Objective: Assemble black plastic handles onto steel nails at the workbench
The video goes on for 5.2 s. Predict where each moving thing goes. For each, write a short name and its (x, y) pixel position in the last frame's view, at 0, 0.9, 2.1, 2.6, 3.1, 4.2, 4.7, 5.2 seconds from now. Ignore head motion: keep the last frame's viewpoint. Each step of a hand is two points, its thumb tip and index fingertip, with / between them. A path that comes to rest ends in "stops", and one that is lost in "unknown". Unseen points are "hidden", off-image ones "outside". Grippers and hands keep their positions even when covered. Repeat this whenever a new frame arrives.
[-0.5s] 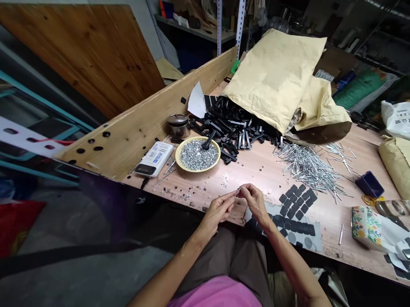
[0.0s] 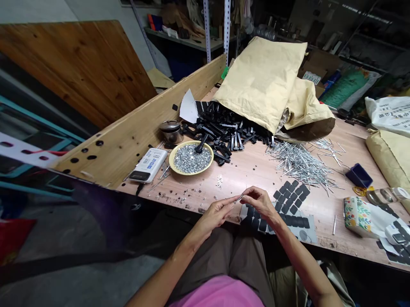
left hand: (237, 202)/(240, 196) (244, 215)/(247, 212) (271, 200)/(268, 197) (286, 210)/(280, 202) (279, 193)/(271, 189) (275, 192)/(267, 188) (247, 188)/(243, 182) unknown
right hand: (241, 197)/(241, 197) (250, 210)/(244, 211) (264, 208)/(259, 204) (301, 200)/(296, 200) (292, 203)/(291, 205) (291, 199)/(291, 203) (331, 252)/(331, 254) (282, 184)/(280, 188)

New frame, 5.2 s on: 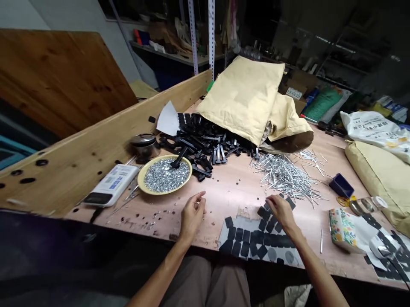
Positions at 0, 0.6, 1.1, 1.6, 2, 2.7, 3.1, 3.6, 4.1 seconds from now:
bunch of black plastic handles: hidden hidden (230, 193) (218, 193) (211, 187) (229, 202) (215, 182) (213, 176) (212, 172)
right hand: (267, 199)/(265, 203) (206, 172)/(210, 170) (225, 184)/(227, 194) (227, 179)/(226, 180) (227, 179)/(226, 182) (225, 194)/(222, 192) (233, 168)/(231, 167) (224, 172)/(220, 169) (223, 177)/(222, 180)

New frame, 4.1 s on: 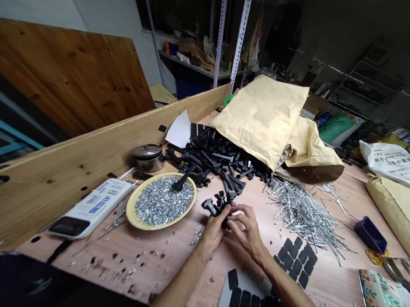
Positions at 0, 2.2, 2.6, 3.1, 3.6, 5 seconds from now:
bunch of black plastic handles: (218, 206) (258, 243) (267, 252) (261, 249) (261, 248) (266, 248)
steel nail: hidden (283, 239) (283, 246) (297, 260) (284, 249) hidden
left hand: (231, 205)/(233, 204) (262, 252)/(258, 245) (267, 261)/(267, 253) (274, 262)/(269, 253) (269, 257)/(265, 250) (260, 256)/(264, 251)
right hand: (232, 216)/(230, 218) (289, 240)/(284, 242) (286, 251)/(281, 246) (307, 254)/(305, 253) (285, 254)/(282, 245) (293, 247)/(285, 247)

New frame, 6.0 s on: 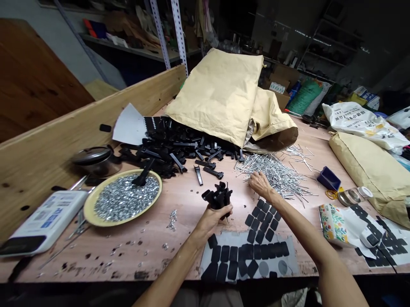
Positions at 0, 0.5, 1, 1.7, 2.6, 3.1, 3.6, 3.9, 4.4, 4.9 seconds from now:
bunch of black plastic handles: (218, 198) (220, 197) (230, 200) (229, 207) (235, 205) (235, 205) (225, 199) (218, 193) (224, 190) (235, 192)
steel nail: hidden (250, 171) (232, 188) hidden hidden hidden hidden hidden hidden hidden
steel nail: hidden hidden hidden hidden hidden hidden hidden hidden (253, 185) (239, 189)
left hand: (234, 206)/(230, 207) (233, 206)/(230, 207) (233, 210)/(231, 208) (234, 210)/(230, 203) (232, 209)/(234, 204) (232, 208)/(234, 204) (232, 206)/(228, 201) (234, 201)/(231, 200) (227, 199)/(226, 197) (232, 202)/(236, 194)
right hand: (254, 183)/(251, 183) (249, 171)/(249, 171) (238, 190)/(231, 186) (251, 185)/(253, 188) (239, 192)/(240, 186) (241, 194)/(240, 195) (254, 180)/(252, 179) (256, 179)/(252, 181) (255, 172)/(252, 173) (241, 184)/(242, 185)

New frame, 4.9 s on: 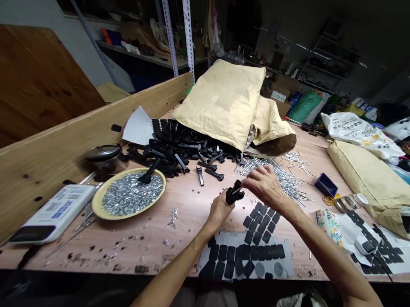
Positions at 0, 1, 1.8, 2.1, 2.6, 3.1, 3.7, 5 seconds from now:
bunch of black plastic handles: (234, 194) (242, 187) (223, 191) (220, 194) (224, 195) stops
black plastic handle with nail: hidden hidden hidden hidden (200, 197) (198, 244) outside hidden
left hand: (232, 202)/(235, 195) (238, 193)/(239, 184) (228, 189)/(226, 193) (223, 187)/(219, 192) (217, 194)/(217, 203) (238, 239)/(241, 239) (183, 257)/(190, 243) (177, 261)/(189, 245)
right hand: (241, 184)/(241, 186) (241, 186)/(238, 180) (221, 184)/(222, 188) (226, 188)/(227, 184) (223, 222)/(219, 223) (246, 235)/(243, 239) (190, 226)/(186, 227) (181, 250)/(185, 246)

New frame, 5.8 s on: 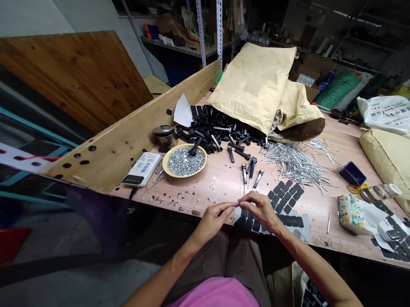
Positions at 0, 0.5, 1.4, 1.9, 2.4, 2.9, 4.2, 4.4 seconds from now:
black plastic handle with nail: hidden hidden hidden hidden hidden (253, 219) (260, 195) (260, 201)
left hand: (235, 208)/(239, 205) (234, 209)/(241, 203) (244, 211)/(246, 216) (242, 210)/(247, 207) (248, 209)/(251, 209) (261, 199)/(260, 198) (266, 185)/(259, 185) (268, 194)/(261, 186)
right hand: (240, 203)/(237, 205) (244, 206)/(240, 207) (251, 210)/(242, 208) (251, 208)/(246, 206) (255, 200)/(256, 213) (258, 208)/(252, 210) (290, 201)/(288, 206) (286, 203)/(283, 206)

